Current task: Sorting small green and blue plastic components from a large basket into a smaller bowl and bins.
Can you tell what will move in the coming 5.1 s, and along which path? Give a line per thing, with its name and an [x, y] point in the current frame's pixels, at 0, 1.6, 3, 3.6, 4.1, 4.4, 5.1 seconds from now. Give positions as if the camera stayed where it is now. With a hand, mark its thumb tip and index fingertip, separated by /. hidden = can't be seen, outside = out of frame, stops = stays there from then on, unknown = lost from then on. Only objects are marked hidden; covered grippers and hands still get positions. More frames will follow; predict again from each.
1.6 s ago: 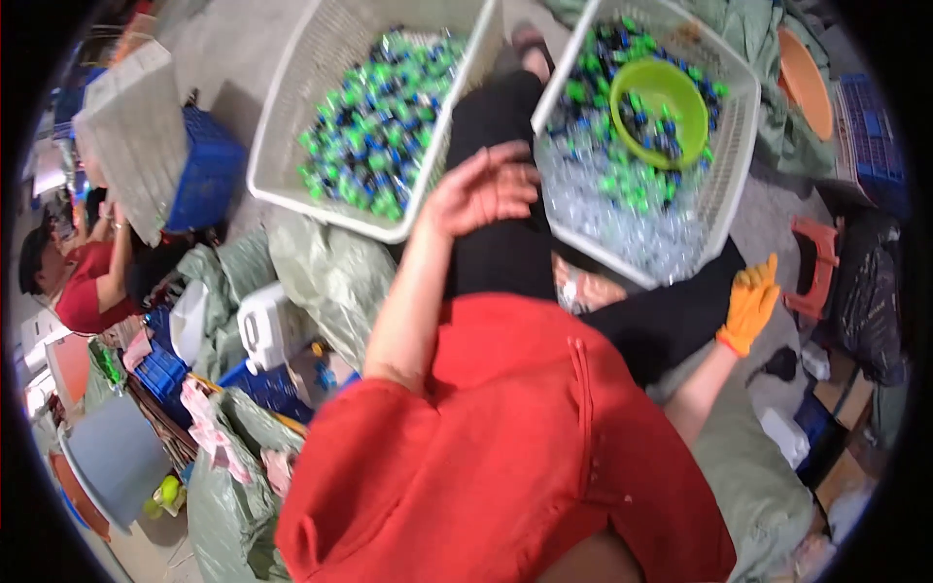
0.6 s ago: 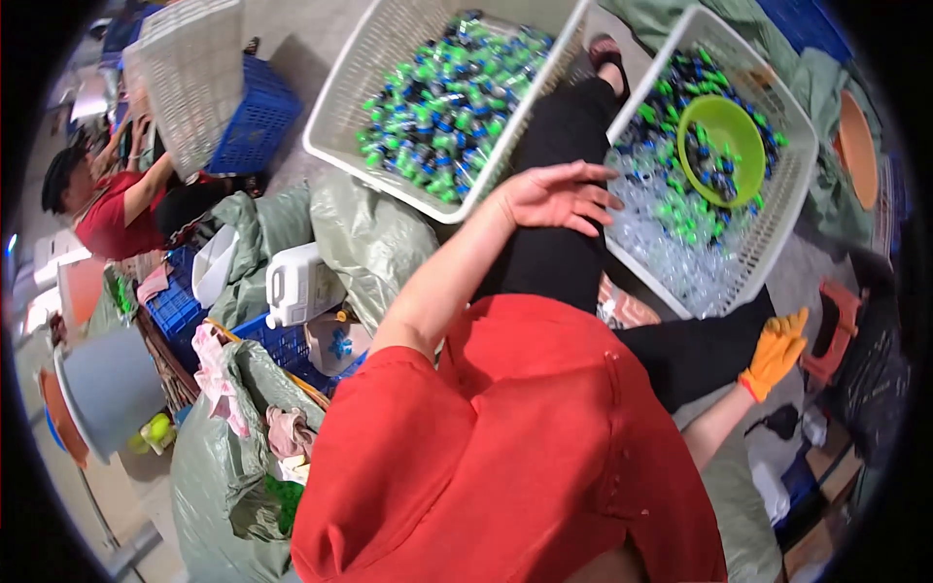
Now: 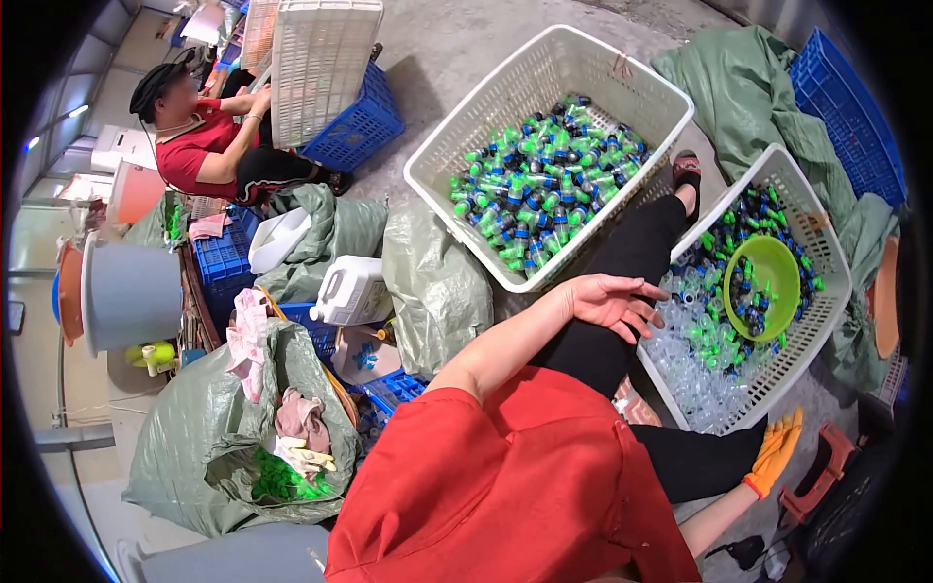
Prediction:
left hand: [639, 279]/[666, 298] [640, 269]/[668, 298] [577, 255]/[590, 247] [585, 252]/[596, 247] [577, 254]/[591, 247] [562, 268]/[582, 258] [510, 365]/[509, 359]

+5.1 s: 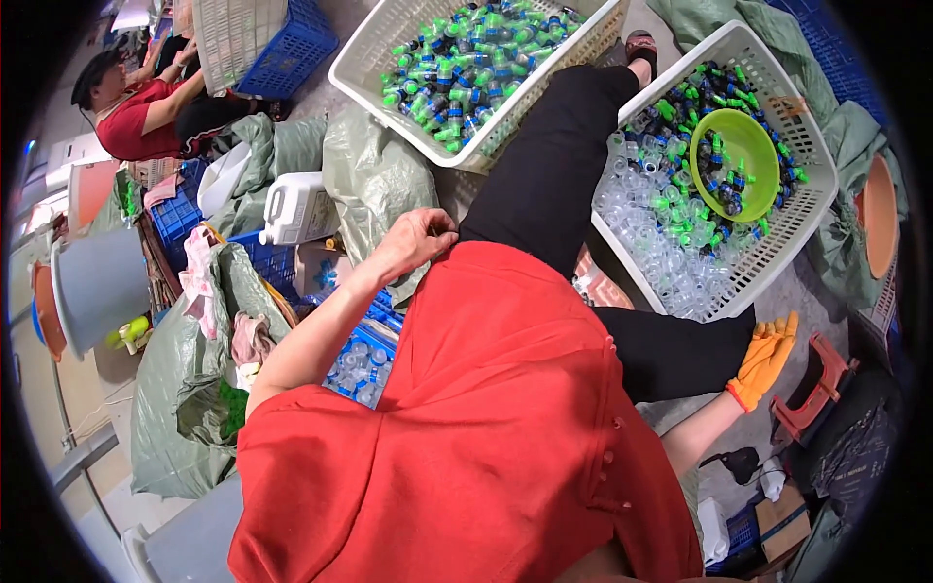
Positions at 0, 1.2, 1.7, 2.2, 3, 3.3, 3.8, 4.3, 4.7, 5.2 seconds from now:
green and blue plastic spout: hidden hidden hidden hidden hidden hidden [670, 175] [635, 263] [632, 264] [618, 275]
left hand: [449, 244]/[449, 238] [442, 273]/[443, 269] [437, 271]/[433, 256] [616, 176]/[624, 168] [631, 182]/[633, 178] [663, 169]/[662, 169] [657, 186]/[665, 167] [622, 266]/[640, 251] [615, 272]/[628, 244] [610, 272]/[625, 258]
right hand: [789, 340]/[790, 311] [786, 337]/[787, 309] [779, 337]/[785, 312] [773, 372]/[779, 348] [716, 267]/[725, 258] [716, 270]/[723, 260] [697, 227]/[702, 220] [643, 282]/[657, 263] [623, 281]/[645, 263] [608, 288]/[632, 267]

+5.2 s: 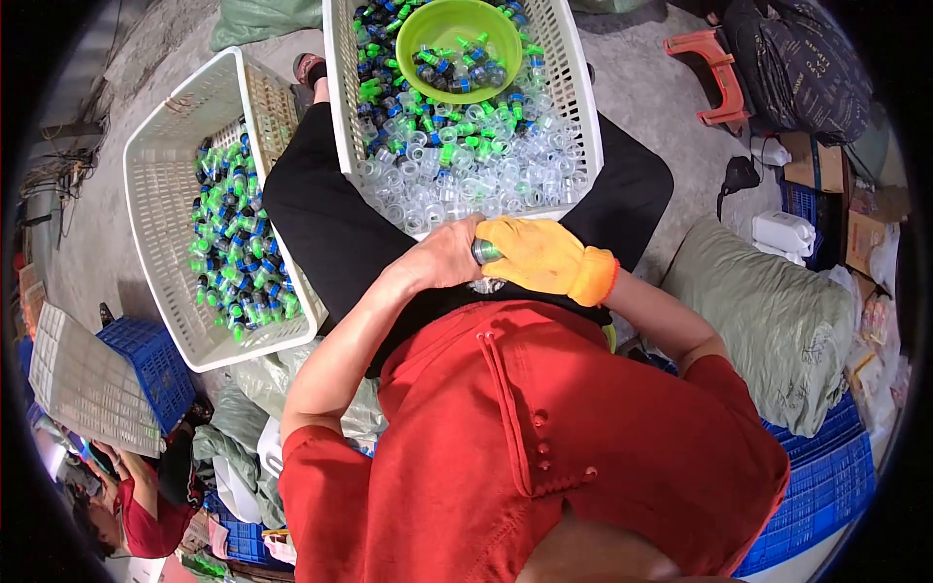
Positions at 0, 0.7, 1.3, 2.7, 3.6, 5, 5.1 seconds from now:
green and blue plastic spout: [485, 252] [467, 195] [448, 143] [450, 222] hidden hidden hidden
green and blue plastic spout: hidden hidden [479, 159] [487, 214] hidden hidden hidden
clear plastic cap: hidden hidden [504, 161] [495, 213] hidden hidden hidden
left hand: [479, 257]/[474, 234] [435, 174]/[436, 167] [475, 150]/[470, 139] [477, 209]/[476, 194] [384, 104]/[385, 104] [479, 201]/[471, 203] [485, 207]/[475, 210]
right hand: [490, 271]/[486, 235] [506, 151]/[503, 130] [528, 164]/[517, 146] [492, 237]/[481, 203] [489, 216]/[479, 200] [500, 233]/[481, 182] [499, 244]/[480, 194]

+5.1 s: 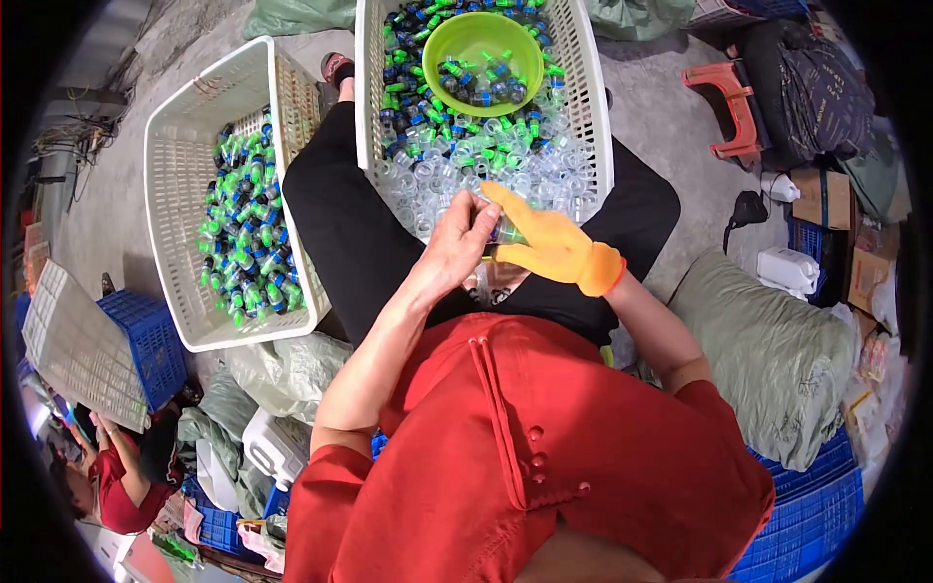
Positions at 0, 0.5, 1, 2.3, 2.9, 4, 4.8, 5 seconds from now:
green and blue plastic spout: [503, 230] [489, 274] [430, 216] [356, 277] [409, 274] [120, 502] [437, 244] [404, 229]
left hand: [494, 215]/[484, 217] [490, 293]/[492, 265] [436, 236]/[420, 217] [391, 298]/[382, 282] [424, 287]/[409, 274] [112, 486]/[111, 499] [480, 279]/[473, 263] [430, 233]/[423, 223]
right hand: [505, 252]/[490, 202] [505, 282]/[492, 251] [455, 235]/[418, 193] [367, 301]/[317, 290] [422, 309]/[394, 281] [417, 216]/[383, 197] [419, 296]/[408, 290] [375, 275]/[362, 265]

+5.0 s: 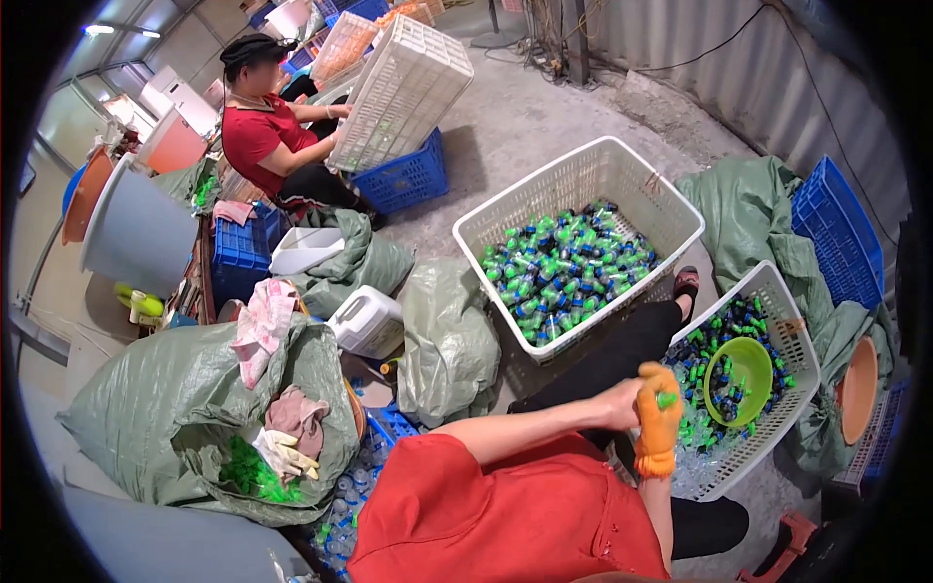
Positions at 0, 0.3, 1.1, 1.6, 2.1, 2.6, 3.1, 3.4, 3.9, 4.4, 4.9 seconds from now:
green and blue plastic spout: [663, 399] [434, 178] [420, 198] [406, 177] [533, 355] [536, 345] [533, 353] [507, 402] hidden hidden hidden
left hand: [659, 415]/[660, 407] [455, 190]/[438, 173] [421, 207]/[398, 180] [410, 195]/[386, 161] [527, 372]/[526, 345] [521, 355]/[522, 345] [510, 352]/[511, 340] [480, 421]/[482, 422] [537, 280]/[516, 265] [646, 326]/[649, 316] [689, 350]/[687, 350]
right hand: [639, 395]/[640, 385] [655, 397]/[657, 379] [670, 426]/[667, 414] [667, 430]/[666, 418] [751, 429]/[749, 423] [712, 431]/[717, 423] [706, 437]/[712, 430] [707, 431]/[712, 423] [704, 446]/[708, 439] [686, 468]/[693, 463] [696, 461]/[703, 455]

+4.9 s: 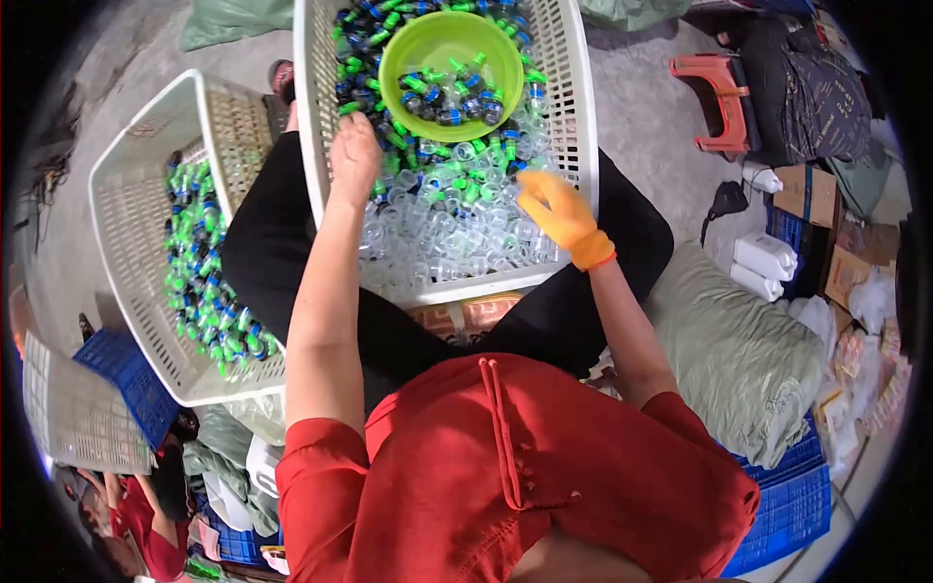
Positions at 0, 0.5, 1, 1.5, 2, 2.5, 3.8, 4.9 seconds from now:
green and blue plastic spout: hidden hidden [402, 171] [478, 317] [461, 335] [443, 183] [419, 292] hidden
left hand: [363, 128]/[361, 129] [358, 138]/[354, 130] [419, 193]/[412, 171] [467, 325]/[462, 298] [457, 339]/[446, 309] [414, 183]/[408, 182] [443, 290]/[446, 282] [361, 177]/[354, 170]
right hand: [524, 204]/[522, 184] [503, 129]/[510, 108] [489, 170]/[482, 146] [494, 329]/[488, 302] [470, 356]/[472, 329] [469, 225]/[466, 209] [466, 318]/[465, 280] [460, 186]/[455, 164]

